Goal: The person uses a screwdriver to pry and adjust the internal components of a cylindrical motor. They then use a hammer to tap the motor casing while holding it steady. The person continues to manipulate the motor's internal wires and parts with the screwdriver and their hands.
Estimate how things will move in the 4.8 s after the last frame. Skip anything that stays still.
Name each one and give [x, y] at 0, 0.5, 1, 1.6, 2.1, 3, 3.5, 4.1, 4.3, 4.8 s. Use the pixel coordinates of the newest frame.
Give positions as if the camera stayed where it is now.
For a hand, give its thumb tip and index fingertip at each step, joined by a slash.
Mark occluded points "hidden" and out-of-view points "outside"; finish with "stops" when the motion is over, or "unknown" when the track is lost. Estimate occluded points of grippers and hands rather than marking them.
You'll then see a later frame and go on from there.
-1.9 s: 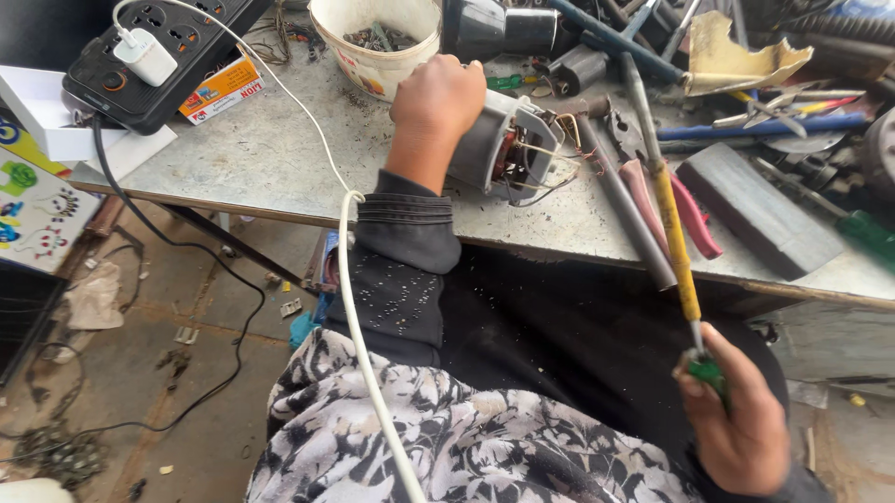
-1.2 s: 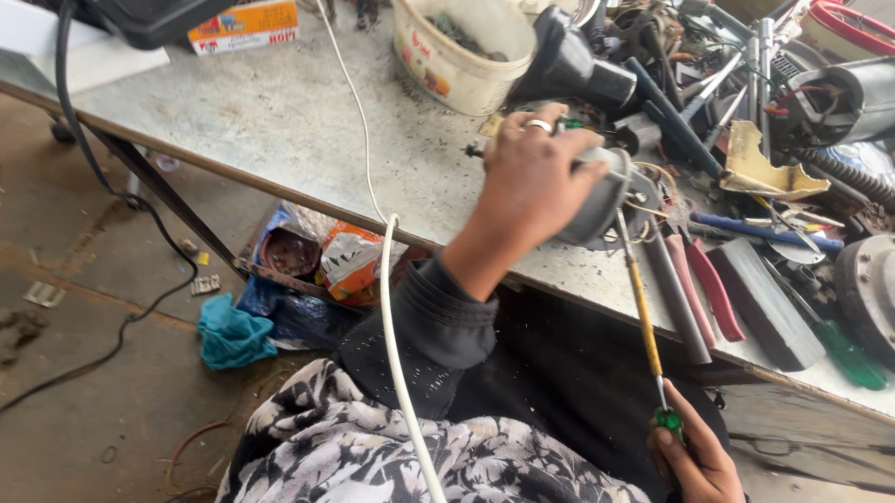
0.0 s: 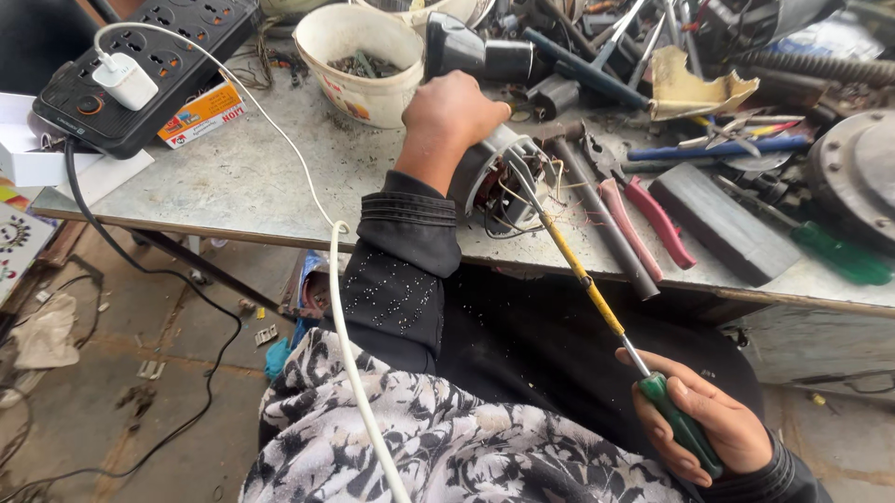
grey cylindrical electric motor: [495, 168] [493, 177] [493, 176] [496, 173] [499, 175] [497, 173] [498, 162] [478, 166] stops
long screwdriver with yellow shaft and green handle: [598, 300] [590, 303] [588, 299] [594, 297] [648, 277] [619, 271] [592, 301] [554, 306] [557, 304] [563, 303]
left hand: [500, 113]/[470, 101] [480, 111]/[478, 103] [475, 110]/[475, 104] [477, 106]/[472, 100] [473, 109]/[469, 107] [474, 105]/[470, 106] [489, 98]/[476, 100] [480, 101]/[467, 94] stops
right hand: [679, 380]/[623, 354] [671, 375]/[620, 353] [668, 375]/[616, 352] [675, 372]/[620, 348] [752, 350]/[725, 331] [689, 375]/[667, 285] [648, 422]/[638, 345] [613, 408]/[594, 362] [614, 409]/[596, 364] [619, 406]/[602, 364]

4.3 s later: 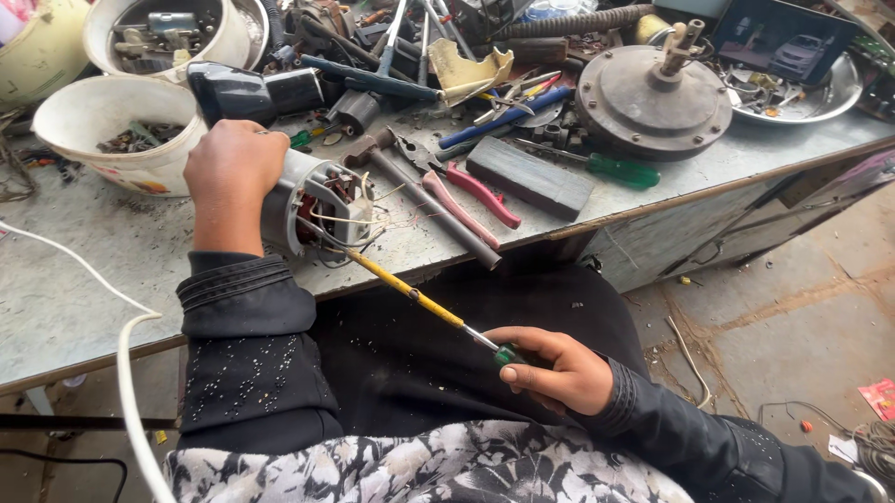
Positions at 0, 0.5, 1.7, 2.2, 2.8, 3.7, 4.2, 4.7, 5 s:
grey cylindrical electric motor: [308, 203] [311, 202] [312, 197] [319, 199] [330, 192] [312, 202] [313, 205] [325, 191] [324, 201]
long screwdriver with yellow shaft and green handle: [427, 303] [432, 300] [436, 298] [431, 302] [439, 297] [440, 333] [432, 297] [442, 297] [448, 288]
left hand: [276, 141]/[267, 137] [281, 143]/[273, 143] [272, 141]/[265, 136] [276, 138]/[274, 134] [293, 134]/[289, 130] [287, 141]/[274, 139] [276, 145]/[272, 141] [284, 140]/[278, 139] [278, 144]/[280, 140]
right hand: [507, 375]/[482, 341] [509, 371]/[487, 339] [501, 370]/[484, 334] [500, 376]/[481, 340] [500, 375]/[482, 341] [547, 390]/[518, 351] [516, 368]/[489, 325] [535, 370]/[504, 325] [539, 360]/[512, 321]

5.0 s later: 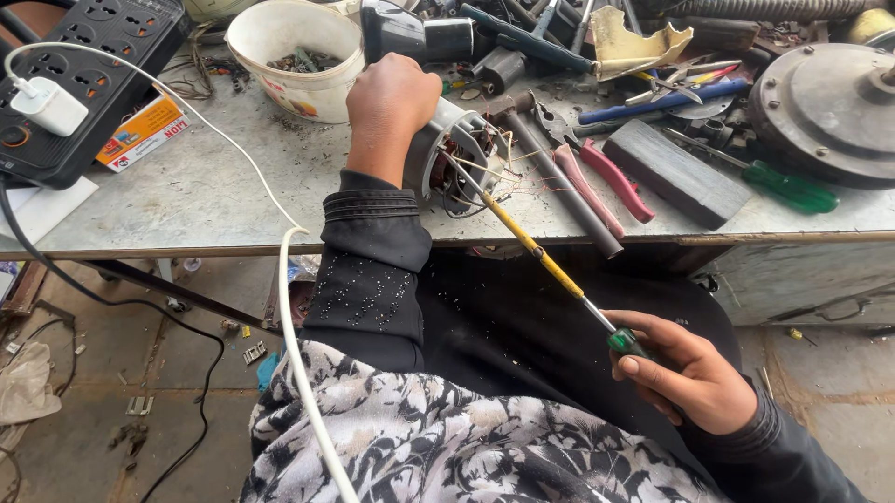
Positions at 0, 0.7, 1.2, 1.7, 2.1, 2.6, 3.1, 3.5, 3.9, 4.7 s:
grey cylindrical electric motor: [447, 151] [450, 149] [453, 149] [454, 141] [430, 146] [421, 151] [429, 143] [454, 140] stops
long screwdriver with yellow shaft and green handle: [550, 265] [553, 261] [576, 243] [576, 236] [572, 252] [565, 261] [573, 244] [587, 264] [588, 276] [589, 278]
left hand: [422, 85]/[423, 83] [423, 83]/[422, 83] [417, 82]/[413, 83] [424, 79]/[413, 79] [435, 81]/[411, 84] [434, 85]/[420, 104] [434, 78]/[449, 78] [455, 78]/[461, 60] [454, 78]/[466, 85] [449, 80]/[465, 80]
right hand: [630, 364]/[608, 317] [627, 353]/[603, 300] [663, 340]/[632, 265] [678, 345]/[660, 292] [671, 340]/[621, 296] [662, 359]/[634, 315] [668, 362]/[627, 302] [676, 392]/[649, 341] [670, 387]/[652, 343] [673, 382]/[648, 345]

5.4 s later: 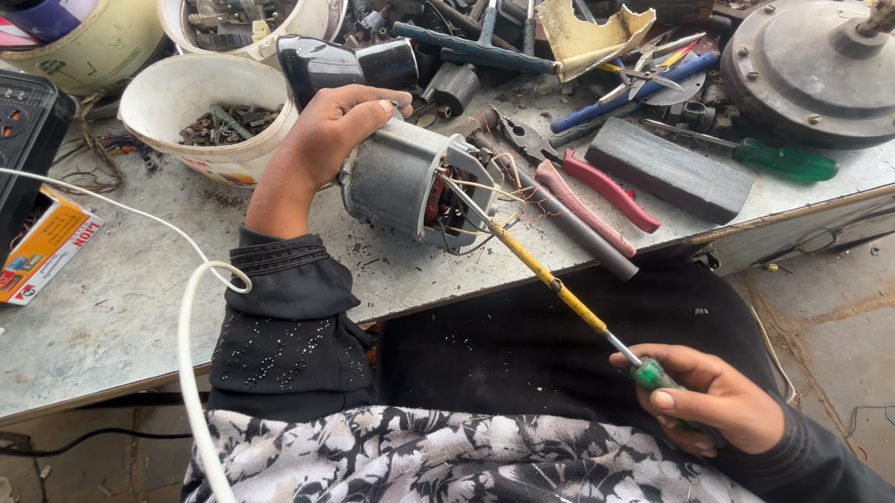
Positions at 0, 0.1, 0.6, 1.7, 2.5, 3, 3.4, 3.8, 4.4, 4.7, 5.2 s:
grey cylindrical electric motor: [408, 179] [409, 180] [407, 180] [406, 179] [396, 185] [389, 186] [388, 182] [391, 182] [399, 171] [416, 164] [405, 158]
long screwdriver with yellow shaft and green handle: [566, 296] [559, 300] [570, 294] [571, 292] [589, 287] [592, 256] [558, 293] [593, 303] [582, 321] [573, 332] [558, 316]
left hand: [386, 109]/[406, 99] [384, 108]/[404, 99] [384, 109]/[404, 105] [392, 109]/[416, 108] [378, 119]/[399, 120] [372, 116]/[392, 116] [374, 113]/[398, 106] [361, 105]/[365, 105] [344, 127]/[351, 102] [358, 114]/[363, 90] [395, 68]/[391, 70]
right hand: [662, 398]/[621, 360] [650, 401]/[610, 364] [664, 393]/[626, 355] [678, 388]/[633, 350] [705, 387]/[672, 322] [709, 330]/[680, 268] [647, 400]/[637, 345] [697, 413]/[671, 364] [685, 435]/[654, 374] [685, 423]/[642, 382] [656, 405]/[621, 359]

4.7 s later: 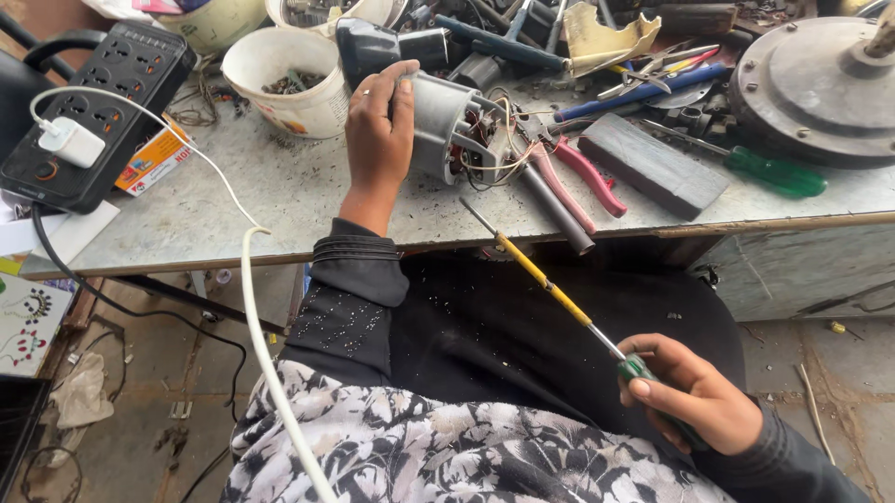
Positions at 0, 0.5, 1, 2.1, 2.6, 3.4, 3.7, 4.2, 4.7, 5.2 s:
grey cylindrical electric motor: [445, 129] [441, 127] [433, 127] [472, 161] [484, 150] [468, 146] stops
long screwdriver with yellow shaft and green handle: [559, 295] [547, 278] [553, 286] [575, 301] [584, 295] [586, 289] stops
left hand: [404, 83]/[413, 67] [440, 54]/[440, 56] [442, 58]/[440, 67] [500, 99]/[476, 94] [469, 88]/[459, 83] [462, 81]/[460, 71] [467, 92]/[465, 75] [449, 83]/[457, 78] stops
right hand: [641, 384]/[615, 350] [617, 364]/[599, 326] [626, 376]/[611, 330] [663, 375]/[627, 342] [680, 374]/[642, 342] [694, 360]/[649, 343] [699, 359]/[651, 342] stops

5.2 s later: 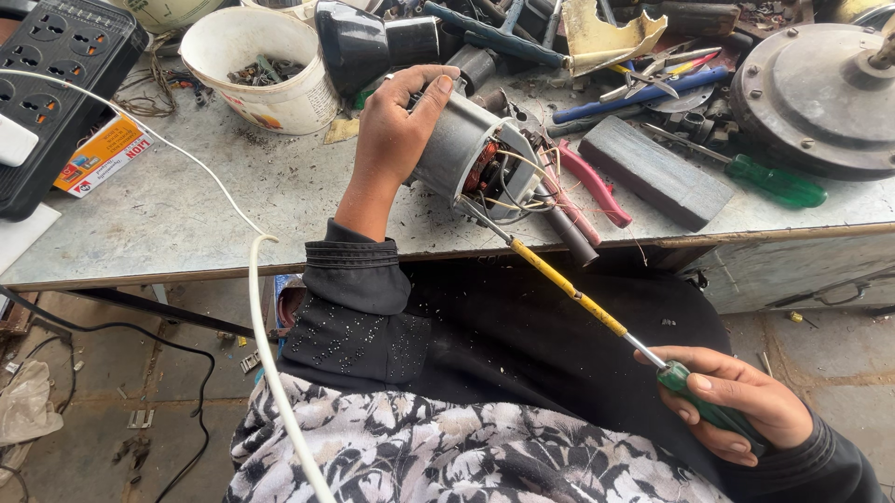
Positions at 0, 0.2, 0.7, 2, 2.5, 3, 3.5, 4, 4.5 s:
grey cylindrical electric motor: [467, 149] [468, 150] [468, 151] [467, 149] [447, 164] [437, 180] [431, 174] [422, 164] [418, 160]
long screwdriver with yellow shaft and green handle: [589, 305] [590, 304] [588, 304] [573, 307] [710, 223] [627, 126] [635, 123] stops
left hand: [445, 81]/[453, 75] [447, 81]/[455, 74] [445, 78]/[454, 76] [435, 73]/[444, 67] [426, 138]/[401, 98] [445, 209]/[385, 135] [417, 190]/[374, 142] [407, 172]/[361, 125] [388, 153]/[356, 110]
right hand: [699, 377]/[649, 358] [700, 374]/[650, 355] [697, 384]/[651, 351] [636, 404]/[630, 342] [760, 331]/[774, 277] [685, 185]/[689, 150] [575, 256]/[579, 214] [536, 205]/[547, 157] [552, 200]/[550, 163]

